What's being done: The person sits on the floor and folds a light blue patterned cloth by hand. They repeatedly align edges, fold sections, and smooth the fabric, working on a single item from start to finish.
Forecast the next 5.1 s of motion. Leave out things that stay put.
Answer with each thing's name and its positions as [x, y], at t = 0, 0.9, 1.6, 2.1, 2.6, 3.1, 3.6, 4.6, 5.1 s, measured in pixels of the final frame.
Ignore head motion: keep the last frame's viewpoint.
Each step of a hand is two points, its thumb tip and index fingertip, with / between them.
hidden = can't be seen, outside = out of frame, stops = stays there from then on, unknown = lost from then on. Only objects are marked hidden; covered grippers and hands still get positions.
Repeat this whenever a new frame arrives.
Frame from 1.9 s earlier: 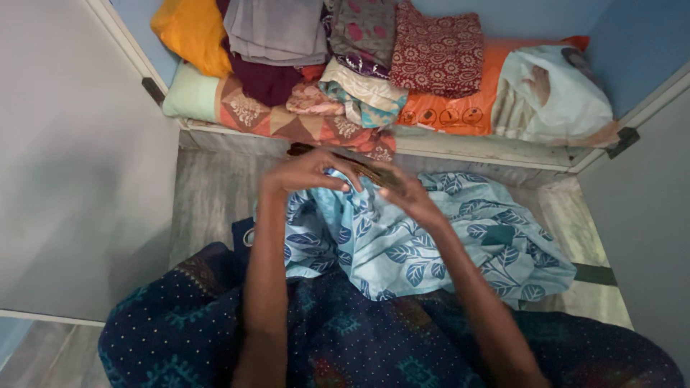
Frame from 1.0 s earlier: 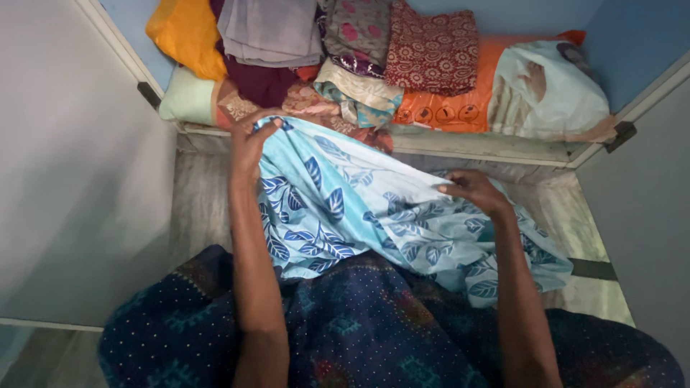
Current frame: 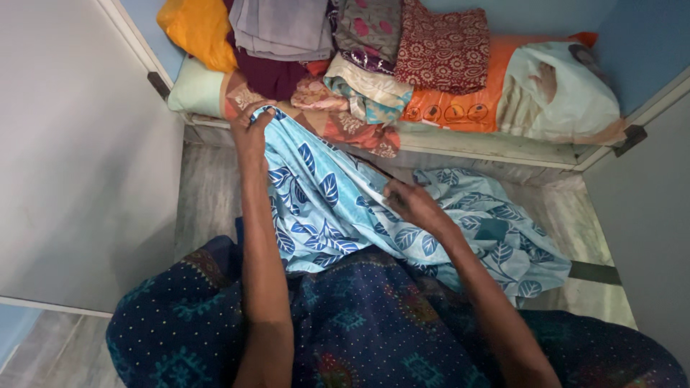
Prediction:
light blue leaf-patterned cloth: [372, 218] [370, 214] [381, 209] [384, 215] [398, 223] [394, 216] [386, 216] [378, 211] [369, 209]
left hand: [273, 113]/[272, 103] [267, 118]/[267, 109] [279, 124]/[276, 115] [317, 133]/[302, 124] [404, 192]/[410, 173] [344, 152]/[346, 142] [317, 149]/[320, 139] [307, 132]/[311, 127] [301, 125]/[301, 119]
right hand: [387, 202]/[389, 195] [405, 198]/[404, 195] [430, 185]/[433, 178] [413, 188]/[414, 178] [416, 179]/[418, 167] [441, 197]/[444, 179] [489, 221]/[495, 206] [451, 178]/[461, 161] [408, 221]/[411, 218]

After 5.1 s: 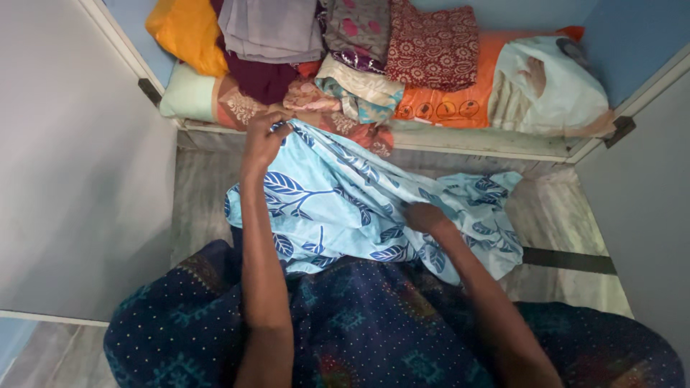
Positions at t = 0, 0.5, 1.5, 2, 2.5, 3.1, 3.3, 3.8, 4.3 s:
light blue leaf-patterned cloth: [364, 210] [367, 203] [360, 204] [376, 189] [378, 216] [380, 220] [379, 224] [385, 223] [397, 230]
left hand: [292, 129]/[291, 123] [295, 136]/[293, 131] [282, 132]/[281, 127] [284, 134]/[282, 126] [300, 174]/[317, 169] [297, 176]/[315, 172] [299, 168]/[310, 164] [315, 177]/[328, 170] [328, 181]/[340, 176]
right hand: [404, 220]/[407, 216] [480, 180]/[470, 177] [449, 204]/[459, 184] [632, 169]/[639, 154] [497, 196]/[505, 187] [439, 207]/[441, 204] [464, 180]/[467, 180] [485, 214]/[489, 214] [362, 203]/[361, 176]

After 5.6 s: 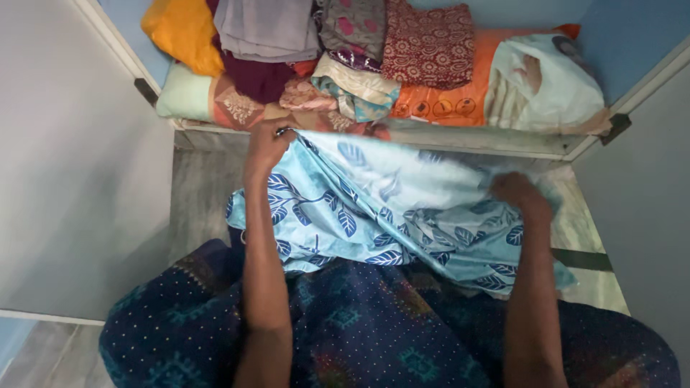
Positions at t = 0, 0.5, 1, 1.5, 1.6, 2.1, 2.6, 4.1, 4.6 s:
light blue leaf-patterned cloth: [383, 210] [378, 223] [383, 225] [382, 228] [381, 226] [375, 225] [380, 215] [385, 218] [392, 215]
left hand: [293, 135]/[297, 131] [299, 139]/[303, 134] [307, 141]/[313, 135] [308, 141]/[313, 135] [308, 142]/[314, 135] [302, 140]/[307, 133] [300, 144]/[304, 138] [361, 178]/[358, 132] [399, 186]/[395, 170]
right hand: [489, 189]/[493, 186] [369, 210]/[369, 205] [355, 213]/[359, 196] [356, 213]/[356, 201] [354, 211]/[360, 195] [363, 203]/[365, 201] [394, 187]/[396, 186] [389, 185]/[391, 178] [397, 180]/[395, 172]

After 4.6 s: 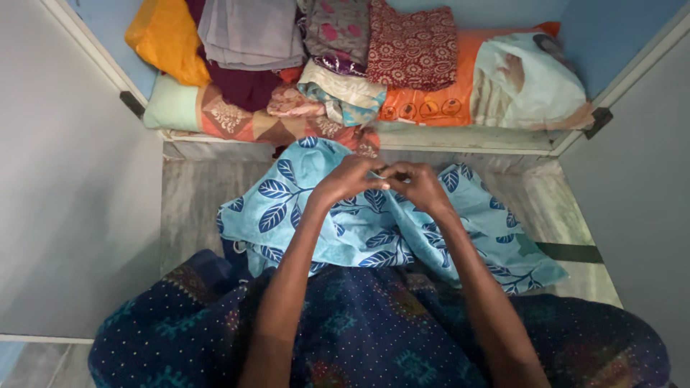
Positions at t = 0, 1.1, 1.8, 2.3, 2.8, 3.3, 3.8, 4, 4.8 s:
light blue leaf-patterned cloth: [383, 218] [375, 218] [369, 219] [364, 219] [369, 216] [363, 219] [357, 219] stops
left hand: [388, 189]/[384, 172] [303, 172]/[303, 164] [292, 166]/[290, 159] [290, 168]/[287, 160] [291, 165]/[288, 156] [263, 157]/[255, 148] [257, 169]/[247, 166] [256, 170]/[252, 166] [259, 168]/[255, 160]
right hand: [385, 182]/[384, 174] [484, 167]/[485, 164] [475, 195]/[475, 191] [441, 234]/[436, 217] [482, 171]/[483, 166] [471, 225]/[475, 212] [469, 251]/[465, 254] [465, 252]/[462, 257] [456, 224]/[454, 226]

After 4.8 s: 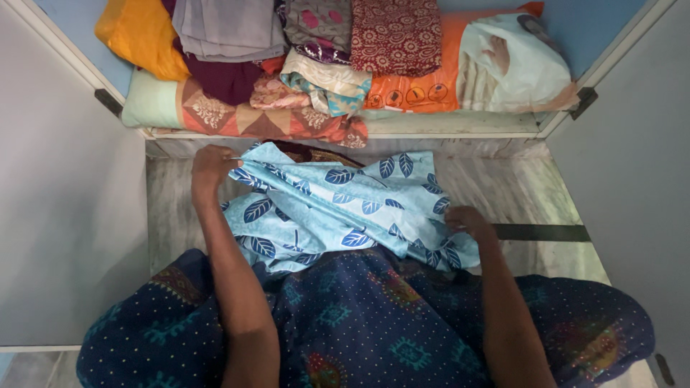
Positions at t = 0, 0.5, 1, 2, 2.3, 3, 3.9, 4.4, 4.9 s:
light blue leaf-patterned cloth: [343, 210] [343, 209] [340, 209] [342, 206] [341, 206] [338, 208] [352, 203] [373, 199] [373, 201]
left hand: [241, 164]/[237, 157] [243, 165]/[238, 159] [249, 158]/[240, 154] [249, 158]/[244, 151] [249, 157]/[244, 151] [251, 159]/[245, 152] [249, 158]/[243, 149] [253, 165]/[253, 156] [254, 177]/[255, 171]
right hand: [443, 209]/[441, 211] [425, 220]/[433, 209] [454, 207]/[453, 204] [444, 227]/[435, 221] [423, 227]/[424, 222] [422, 215]/[422, 212] [514, 156]/[516, 158] [544, 134]/[555, 124] [536, 125]/[542, 118]

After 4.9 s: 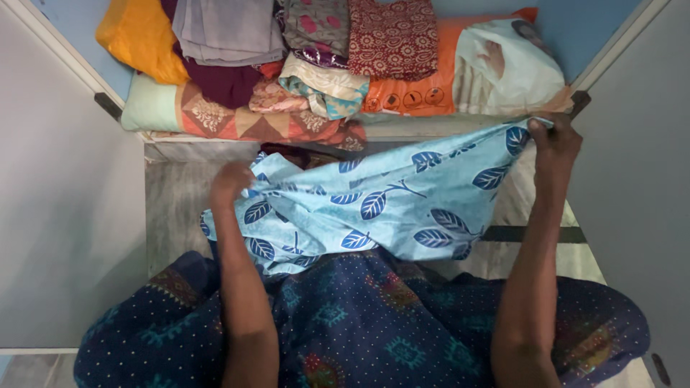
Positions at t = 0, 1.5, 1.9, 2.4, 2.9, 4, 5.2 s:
light blue leaf-patterned cloth: [372, 205] [342, 212] [345, 211] [353, 208] [381, 205] [371, 199] [333, 217]
left hand: [254, 183]/[255, 177] [397, 158]/[407, 154] [407, 158]/[410, 151] [413, 178]/[409, 144] [389, 185]/[394, 158] [374, 153]/[370, 153] [380, 153]/[383, 145]
right hand: [530, 127]/[535, 120] [422, 160]/[418, 151] [426, 157]/[426, 143] [492, 132]/[496, 119] [552, 111]/[563, 99] [509, 114]/[524, 118] [390, 174]/[383, 163]

